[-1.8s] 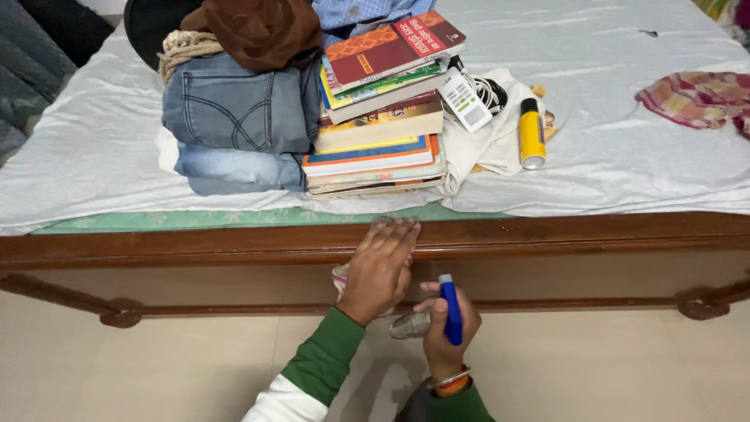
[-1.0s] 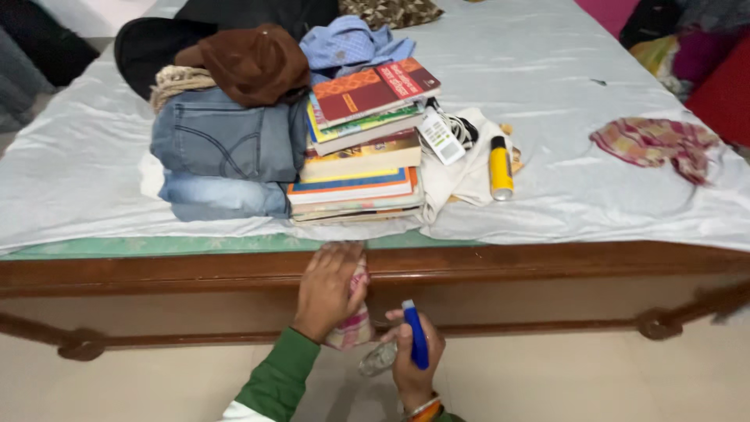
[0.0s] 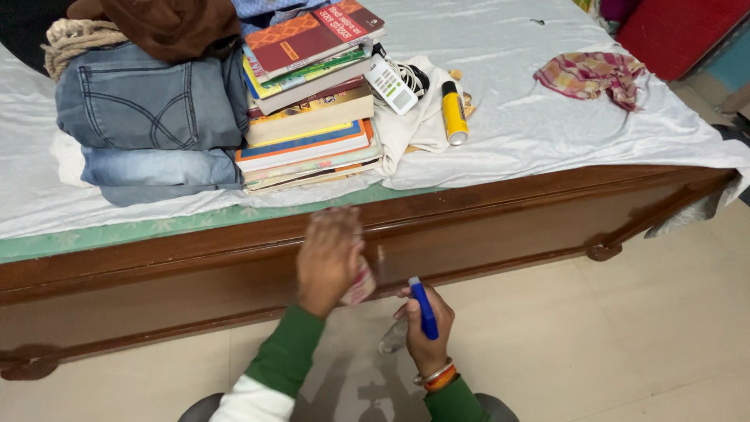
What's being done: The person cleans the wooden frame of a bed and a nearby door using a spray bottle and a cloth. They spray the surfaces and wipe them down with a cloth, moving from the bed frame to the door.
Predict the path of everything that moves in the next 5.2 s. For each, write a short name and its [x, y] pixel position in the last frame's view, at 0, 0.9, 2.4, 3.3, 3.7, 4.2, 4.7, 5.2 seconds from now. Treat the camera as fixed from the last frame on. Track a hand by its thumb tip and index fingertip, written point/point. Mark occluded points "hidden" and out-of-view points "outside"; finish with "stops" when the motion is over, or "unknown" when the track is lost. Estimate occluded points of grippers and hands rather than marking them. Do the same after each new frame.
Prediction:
clear spray bottle with blue trigger head: [411, 319] [409, 312] [412, 310] [432, 281] [463, 301] [465, 306] [503, 288] [503, 287]
pink checked cleaning cloth: [352, 270] [354, 268] [352, 264] [337, 255] [358, 263] [384, 263] [441, 254] [366, 263]
left hand: [362, 242]/[354, 207] [393, 241]/[392, 205] [365, 232]/[353, 201] [403, 248]/[398, 200] [399, 237]/[396, 204] [400, 226]/[395, 197] [456, 225]/[457, 193] [415, 222]/[409, 192]
right hand: [410, 299]/[406, 292] [408, 294]/[404, 285] [414, 290]/[406, 281] [428, 255]/[423, 246] [475, 271]/[465, 256] [457, 278]/[446, 274] [501, 261]/[492, 255] [497, 262]/[487, 259]

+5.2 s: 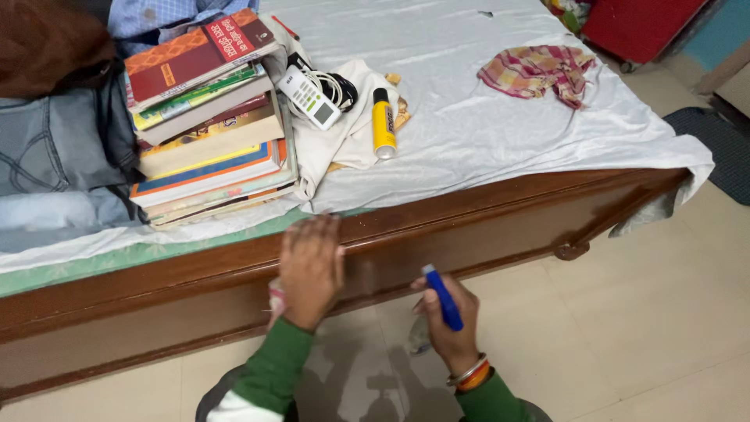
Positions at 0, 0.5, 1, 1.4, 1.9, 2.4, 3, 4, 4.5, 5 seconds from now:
clear spray bottle with blue trigger head: [434, 312] [421, 309] [432, 307] [425, 302] [441, 309] [464, 303] [474, 300] [448, 291] [445, 286] [451, 286]
pink checked cleaning cloth: [286, 293] [339, 285] [308, 280] [364, 278] [294, 289] [382, 265] [375, 266] [371, 258] [376, 247] [383, 259]
left hand: [341, 244]/[333, 212] [365, 251]/[364, 216] [363, 238]/[356, 206] [387, 249]/[391, 216] [344, 248]/[336, 216] [412, 244]/[417, 209] [431, 227]/[431, 194] [417, 227]/[418, 192] [427, 213]/[426, 181] [416, 222]/[417, 188]
right hand: [425, 286]/[420, 280] [413, 284]/[408, 275] [424, 284]/[419, 274] [418, 279]/[412, 272] [433, 282]/[427, 275] [460, 274]/[453, 270] [469, 272]/[460, 268] [450, 271]/[437, 262] [455, 266]/[438, 259] [457, 269]/[442, 258]

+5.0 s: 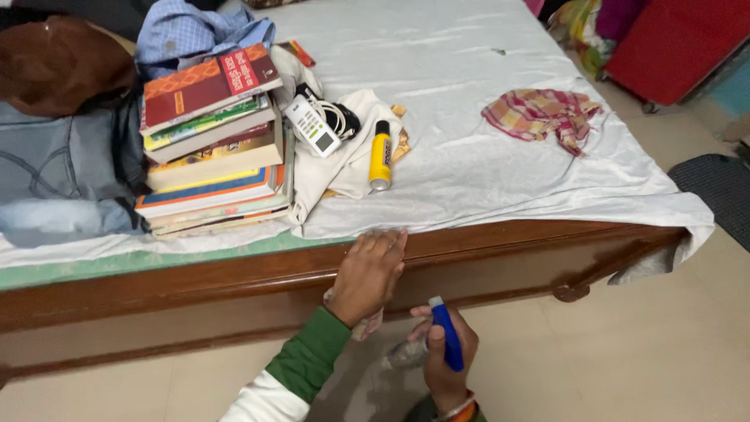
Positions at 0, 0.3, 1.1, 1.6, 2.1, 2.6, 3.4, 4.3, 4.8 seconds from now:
clear spray bottle with blue trigger head: [430, 341] [436, 381] [493, 383] [495, 368] [541, 369] [567, 363] [555, 333] [589, 332] [596, 341]
pink checked cleaning cloth: [362, 305] [348, 300] [357, 301] [381, 300] [409, 293] [446, 298] [447, 295] [450, 280] [506, 292]
left hand: [401, 268]/[403, 234] [394, 264]/[398, 231] [403, 264]/[407, 233] [417, 261]/[419, 231] [457, 267]/[460, 236] [457, 268]/[459, 234] [472, 267]/[465, 225] [509, 264]/[503, 219] [515, 263]/[525, 227]
right hand: [435, 325]/[425, 308] [436, 361]/[428, 346] [491, 349]/[477, 343] [494, 324]/[480, 310] [542, 328]/[522, 316] [568, 328]/[543, 323] [554, 302]/[535, 290] [587, 301]/[566, 296] [595, 305]/[570, 300]

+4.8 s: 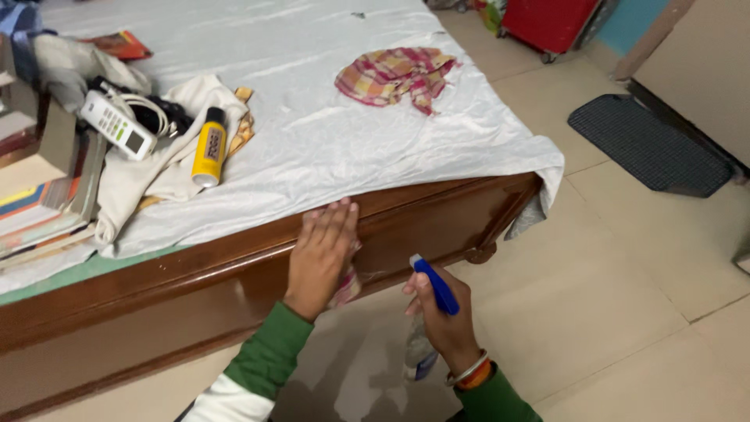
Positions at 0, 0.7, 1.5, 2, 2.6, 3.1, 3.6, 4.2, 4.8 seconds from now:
clear spray bottle with blue trigger head: [428, 309] [455, 305] [464, 295] [467, 291] [477, 291] [471, 275] [486, 263] [493, 272] [507, 282]
pink checked cleaning cloth: [343, 274] [370, 258] [344, 251] [399, 255] [402, 251] [421, 253] [434, 240] [433, 238] [425, 229]
left hand: [355, 243]/[351, 204] [396, 229]/[406, 191] [401, 223]/[401, 185] [407, 242]/[423, 190] [442, 209]/[448, 172] [447, 213]/[456, 164] [452, 207]/[460, 160] stops
right hand: [421, 273]/[408, 271] [451, 267]/[440, 261] [466, 259]/[453, 252] [471, 257]/[457, 249] [479, 257]/[464, 254] [471, 244]/[458, 241] [488, 239]/[475, 235] [490, 249]/[476, 249] [533, 266]/[496, 260]

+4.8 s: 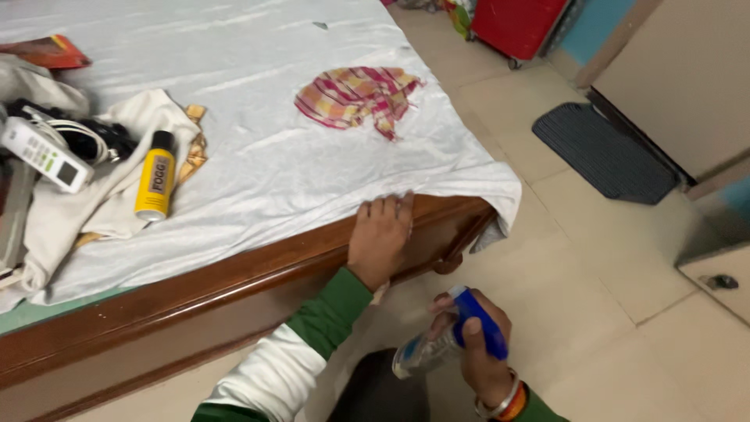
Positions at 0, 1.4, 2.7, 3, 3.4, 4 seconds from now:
clear spray bottle with blue trigger head: [452, 332] [474, 273] [510, 258] [509, 241] [492, 243] [509, 222]
pink checked cleaning cloth: [377, 264] [400, 244] [450, 257] [455, 249] [454, 251] [457, 255]
left hand: [401, 235]/[406, 194] [403, 219]/[402, 198] [452, 209]/[445, 182] [458, 214]/[448, 184] [459, 213]/[449, 183] [469, 197]/[465, 170]
right hand: [475, 319]/[444, 304] [467, 252]/[454, 256] [502, 240]/[491, 235] [494, 227]/[491, 221] [476, 219]/[474, 213] [494, 204]/[492, 186]

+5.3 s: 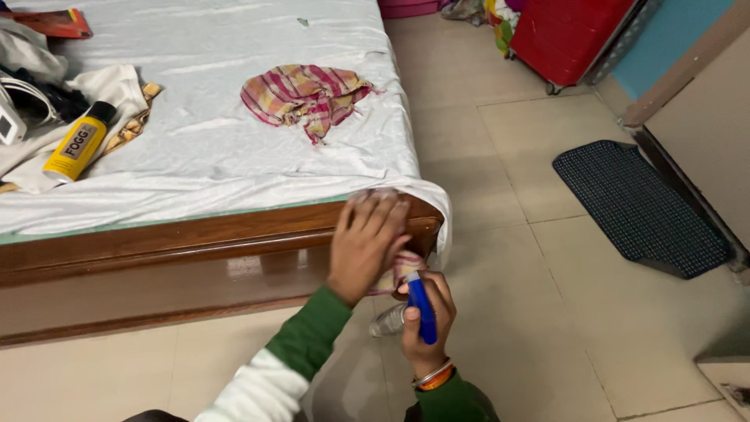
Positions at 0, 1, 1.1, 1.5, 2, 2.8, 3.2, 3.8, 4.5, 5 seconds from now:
clear spray bottle with blue trigger head: [410, 313] [428, 318] [427, 318] [415, 311] [365, 306] [306, 315] [318, 313] [312, 296] [298, 302] [327, 301]
pink checked cleaning cloth: [390, 265] [425, 221] [423, 227] [337, 233] [320, 225] [245, 240] [242, 236] [251, 250] [263, 262] [281, 262]
left hand: [404, 238]/[400, 205] [450, 214]/[453, 199] [442, 228]/[456, 203] [343, 247]/[357, 218] [351, 242]/[336, 205] [287, 250]/[249, 228] [271, 246]/[256, 223] [271, 265]/[251, 241] [287, 259]/[260, 240] [283, 281]/[272, 263]
right hand: [411, 308]/[405, 288] [438, 322]/[421, 292] [437, 322]/[419, 292] [424, 309]/[410, 286] [368, 302]/[359, 284] [314, 315]/[309, 290] [320, 309]/[320, 286] [305, 287]/[308, 275] [282, 301]/[291, 287] [324, 307]/[327, 282]

